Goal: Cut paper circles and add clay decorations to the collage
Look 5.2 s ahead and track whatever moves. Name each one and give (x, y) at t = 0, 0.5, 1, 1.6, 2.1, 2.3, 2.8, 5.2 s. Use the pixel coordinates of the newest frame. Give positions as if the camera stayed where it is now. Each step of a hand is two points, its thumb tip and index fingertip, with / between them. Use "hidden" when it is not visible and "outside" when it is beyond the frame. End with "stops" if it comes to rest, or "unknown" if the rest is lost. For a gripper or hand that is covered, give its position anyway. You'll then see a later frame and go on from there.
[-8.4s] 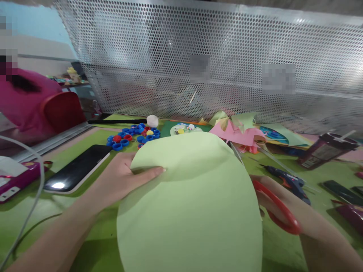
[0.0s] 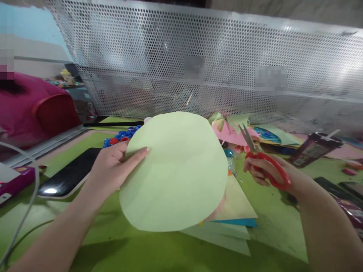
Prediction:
light green paper circle: (175, 172) (169, 150) (178, 159) (185, 158) (170, 152) (170, 150) (180, 148) hidden
red-handled scissors: (262, 159) (256, 145) (250, 131) (241, 169) (237, 177) (232, 185) (241, 184) (246, 184)
left hand: (151, 151)/(146, 154) (144, 141)/(148, 142) (151, 147)/(155, 146) (157, 154)/(157, 146) (144, 143)/(143, 135) (139, 141)/(137, 136) (144, 150)/(141, 142) unknown

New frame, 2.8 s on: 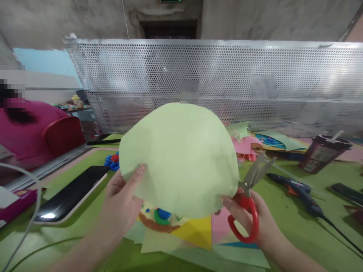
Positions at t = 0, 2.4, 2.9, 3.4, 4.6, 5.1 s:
light green paper circle: (179, 160) hidden hidden (176, 180) (179, 184) (179, 188)
right hand: (220, 196)/(219, 200) (240, 188)/(242, 207) (238, 191)/(245, 212) (241, 190)/(243, 207) unknown

